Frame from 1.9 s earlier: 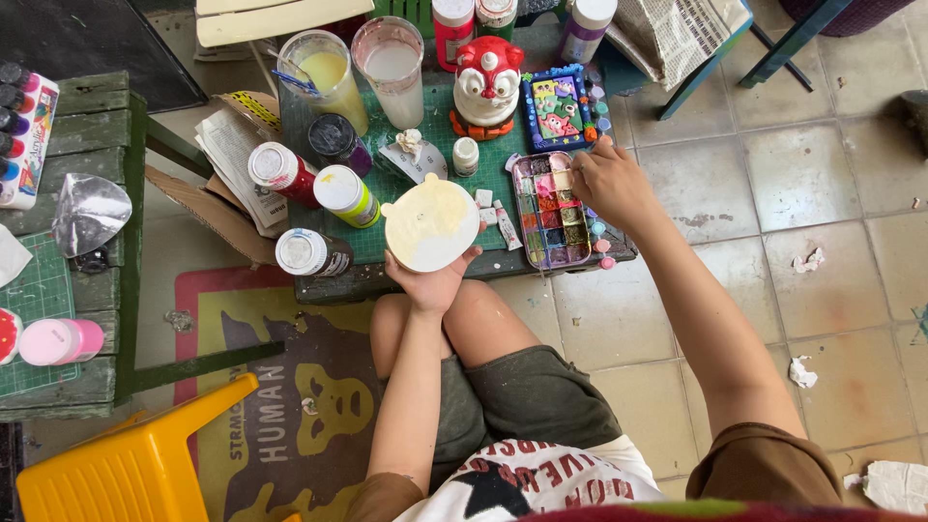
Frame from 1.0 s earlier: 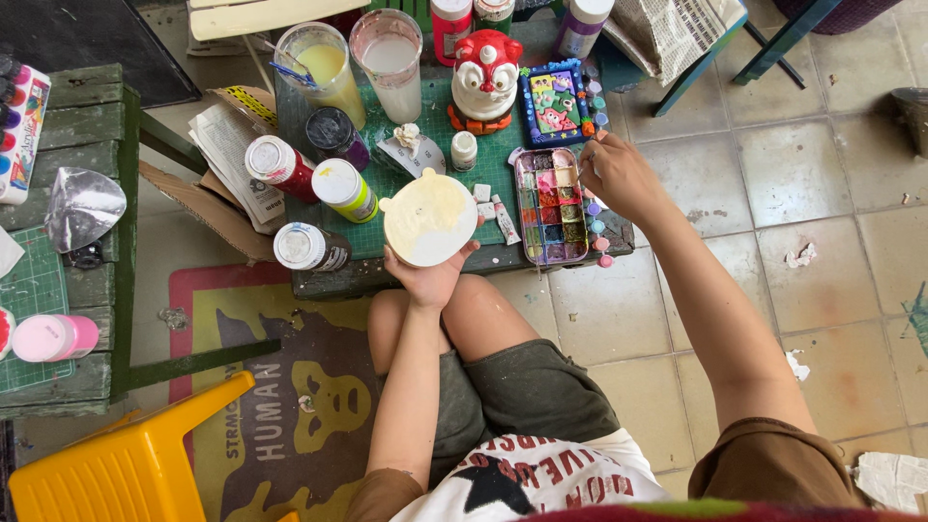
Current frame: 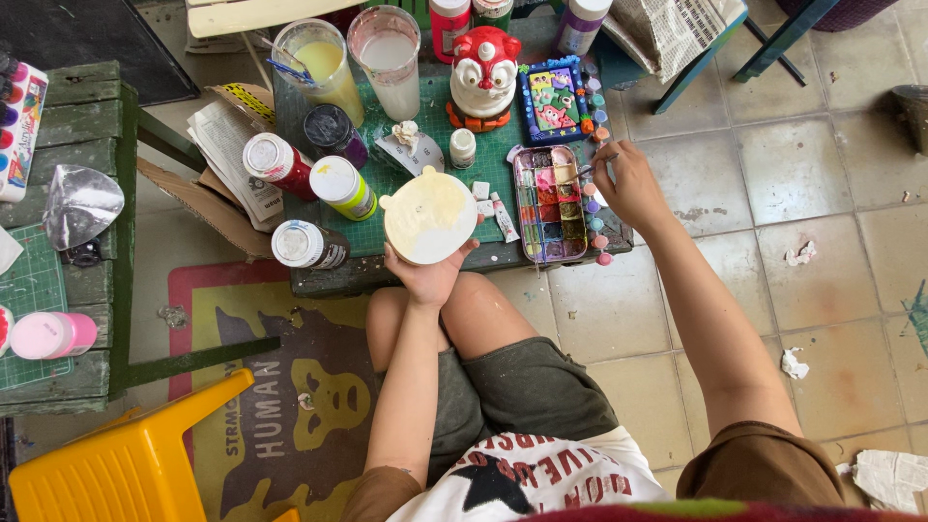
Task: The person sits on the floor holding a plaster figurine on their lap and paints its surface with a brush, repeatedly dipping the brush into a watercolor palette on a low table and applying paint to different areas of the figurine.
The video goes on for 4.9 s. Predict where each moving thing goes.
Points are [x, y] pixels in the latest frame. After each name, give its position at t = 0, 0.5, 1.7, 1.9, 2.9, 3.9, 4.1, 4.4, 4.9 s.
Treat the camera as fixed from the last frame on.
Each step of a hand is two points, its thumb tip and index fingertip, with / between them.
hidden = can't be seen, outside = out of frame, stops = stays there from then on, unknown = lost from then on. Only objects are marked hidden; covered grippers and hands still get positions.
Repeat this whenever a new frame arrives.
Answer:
pale yellow bear-shaped plaster figurine: [429, 218] [430, 218] [483, 296] [496, 302] [497, 313] [476, 299] [478, 299] [475, 299] [442, 319]
thin blue-handled paintbrush: [592, 167] [593, 168] [620, 404] [593, 440] [619, 454] [597, 447] [587, 439] [572, 440] [663, 338]
left hand: [379, 240]/[433, 192] [381, 241]/[435, 193] [409, 328]/[467, 263] [497, 361]/[446, 297] [433, 357]/[469, 293] [406, 348]/[444, 285] [415, 344]/[441, 284] [406, 342]/[445, 284] [372, 342]/[450, 289]
right hand: [595, 165]/[597, 163] [599, 167]/[598, 164] [664, 425]/[660, 410] [626, 455]/[628, 444] [662, 463]/[654, 451] [591, 445]/[597, 449] [587, 446]/[591, 450] [580, 443]/[582, 448] [694, 367]/[669, 354]

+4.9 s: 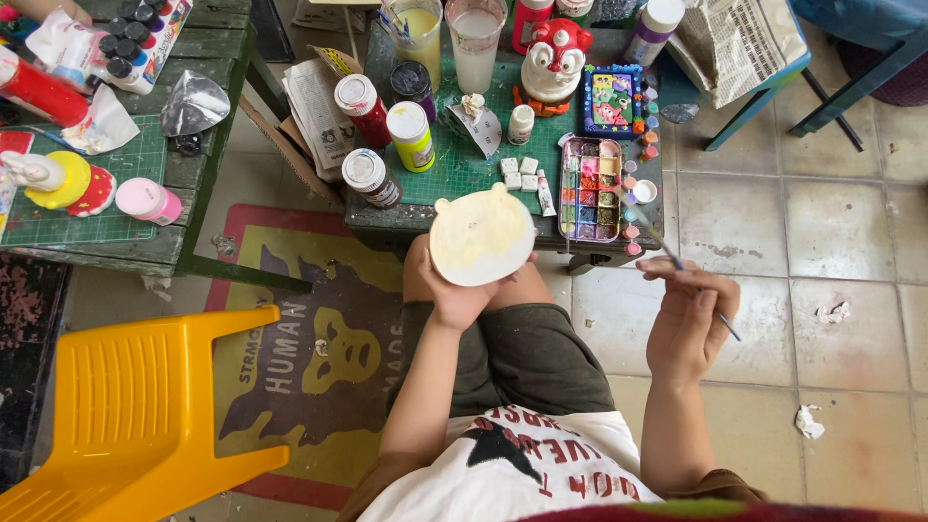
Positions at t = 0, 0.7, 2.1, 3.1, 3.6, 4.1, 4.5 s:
pale yellow bear-shaped plaster figurine: [481, 236] [461, 198] [445, 177] [472, 146] stops
thin blue-handled paintbrush: [679, 267] [526, 197] [507, 163] [718, 235] [652, 183] [610, 164] [612, 163]
left hand: [417, 244]/[493, 215] [417, 203]/[465, 189] [413, 192]/[431, 179] [540, 124]/[521, 99] [535, 147]/[520, 120] stops
right hand: [703, 293]/[682, 283] [471, 251]/[504, 187] [434, 208]/[472, 164] [722, 251]/[727, 248] [671, 194]/[664, 190] [618, 166]/[615, 168] [621, 165]/[617, 166]

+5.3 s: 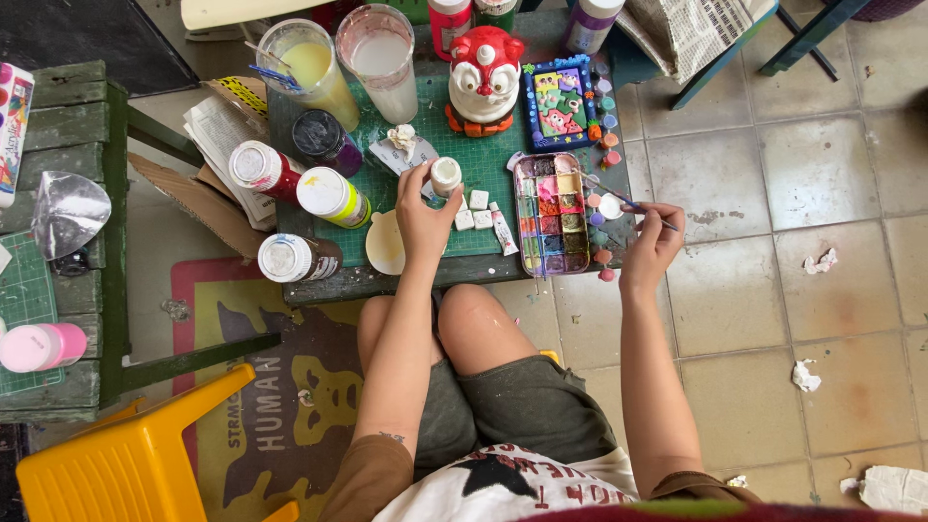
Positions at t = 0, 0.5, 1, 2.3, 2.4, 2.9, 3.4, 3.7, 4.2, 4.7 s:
thin blue-handled paintbrush: [628, 203] [604, 206] [605, 199] [602, 183] [599, 184] [604, 189] [608, 191] [610, 196] [435, 273] [436, 270]
left hand: [459, 188]/[435, 162] [454, 178]/[429, 152] [459, 176]/[436, 150] [473, 212]/[424, 175] [491, 241]/[451, 205] [545, 299]/[537, 282] [544, 301]/[532, 284] [426, 313]/[401, 288] [403, 281]/[350, 228] [412, 277]/[357, 211]
right hand: [647, 208]/[639, 205] [606, 208]/[604, 204] [604, 197]/[602, 196] [598, 189]/[595, 185] [599, 188]/[596, 185] [603, 189]/[601, 184] [603, 195]/[600, 192] [620, 201]/[615, 198] [454, 279]/[445, 272] [450, 277]/[443, 272]

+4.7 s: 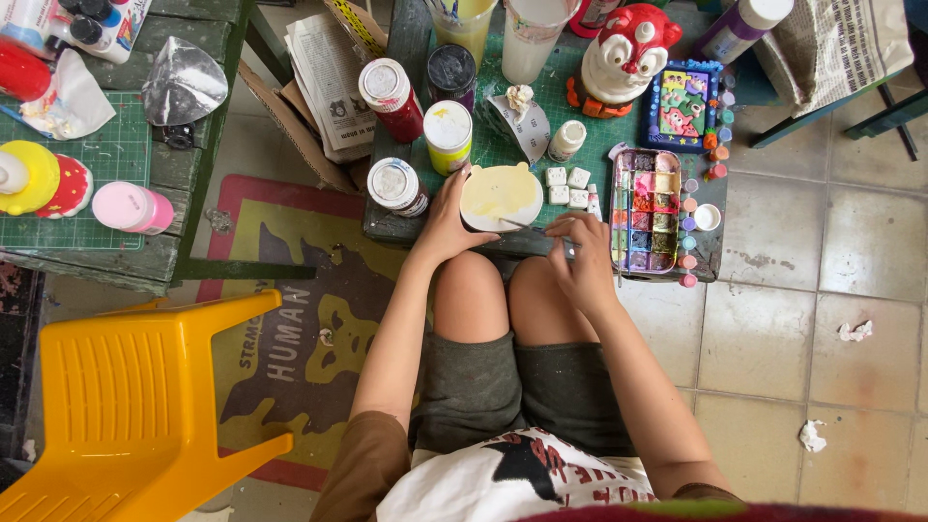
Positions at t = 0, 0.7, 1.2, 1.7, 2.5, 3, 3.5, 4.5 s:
pale yellow bear-shaped plaster figurine: [500, 197] [502, 197] [501, 198] [506, 197] [516, 195] [550, 222] [567, 248] [569, 253]
thin blue-handled paintbrush: [539, 232] [538, 224] [544, 226] [618, 239] [677, 188] [734, 205] [719, 207] [716, 187]
left hand: [500, 236]/[468, 156] [506, 235]/[466, 155] [505, 237]/[469, 155] [508, 236]/[480, 155] [511, 235]/[479, 154] [551, 262]/[493, 185] [567, 286]/[511, 210] [568, 289]/[519, 215]
right hand: [551, 243]/[547, 235] [547, 236]/[543, 227] [560, 240]/[553, 232] [634, 246]/[629, 242] [681, 195]/[678, 187] [754, 203]/[748, 201] [723, 205]/[721, 208] [709, 186]/[707, 187]

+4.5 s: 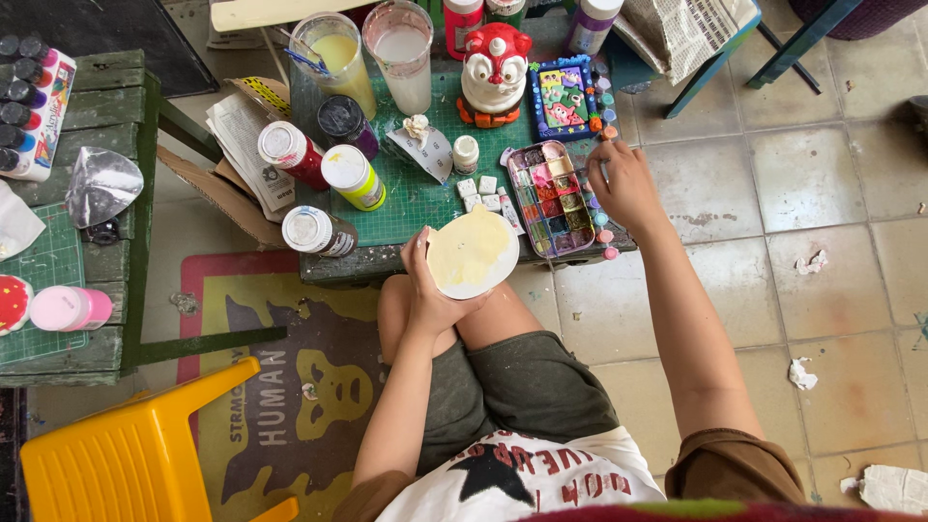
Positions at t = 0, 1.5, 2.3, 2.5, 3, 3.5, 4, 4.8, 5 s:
pale yellow bear-shaped plaster figurine: [471, 254] [511, 351] [500, 351] [498, 353] [496, 349] [493, 348] [501, 350] [496, 354] [497, 357]
thin blue-handled paintbrush: [597, 164] [616, 446] [609, 461] [603, 476] [601, 465] [606, 458] [607, 465] [602, 461] [623, 451]
left hand: [490, 286]/[421, 231] [531, 396]/[404, 348] [527, 399]/[404, 356] [526, 397]/[399, 359] [521, 395]/[399, 344] [520, 391]/[400, 352] [525, 391]/[407, 350] [524, 393]/[398, 363] [525, 396]/[399, 367]
right hand: [592, 165]/[591, 166] [651, 460]/[647, 464] [647, 468]/[639, 481] [642, 472]/[637, 483] [637, 462]/[631, 482] [638, 460]/[630, 474] [647, 463]/[637, 482] [655, 461]/[646, 481] [662, 457]/[658, 482]

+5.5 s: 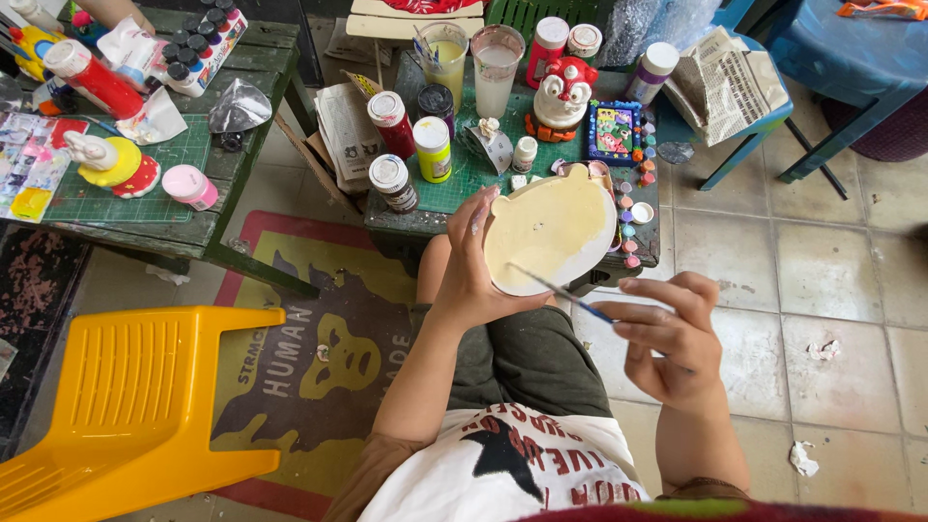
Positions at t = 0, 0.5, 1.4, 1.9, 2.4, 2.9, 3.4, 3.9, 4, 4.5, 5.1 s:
pale yellow bear-shaped plaster figurine: [550, 233] [549, 231] [557, 238] [558, 238] [557, 239] [557, 239] [555, 236] [560, 229] [561, 229] [530, 213] [477, 218]
thin blue-handled paintbrush: [597, 315] [594, 321] [642, 288] [655, 266] [644, 289] [641, 290] [631, 292] [626, 279] [632, 280] [698, 213] [623, 171]
left hand: [555, 294]/[485, 202] [556, 292]/[485, 201] [558, 293]/[500, 206] [559, 293]/[503, 208] [560, 293]/[501, 209] [559, 293]/[503, 209] [560, 288]/[500, 207] [563, 278]/[512, 199] [563, 275]/[514, 199] [538, 257]/[485, 186] [493, 253]/[430, 192]
right hand: [634, 319]/[626, 329] [637, 323]/[629, 330] [676, 298]/[668, 308] [700, 273]/[689, 268] [677, 295]/[671, 297] [665, 302]/[661, 304] [662, 303]/[656, 309] [657, 285]/[649, 289] [667, 278]/[660, 284] [715, 225]/[709, 220] [624, 175]/[624, 170]

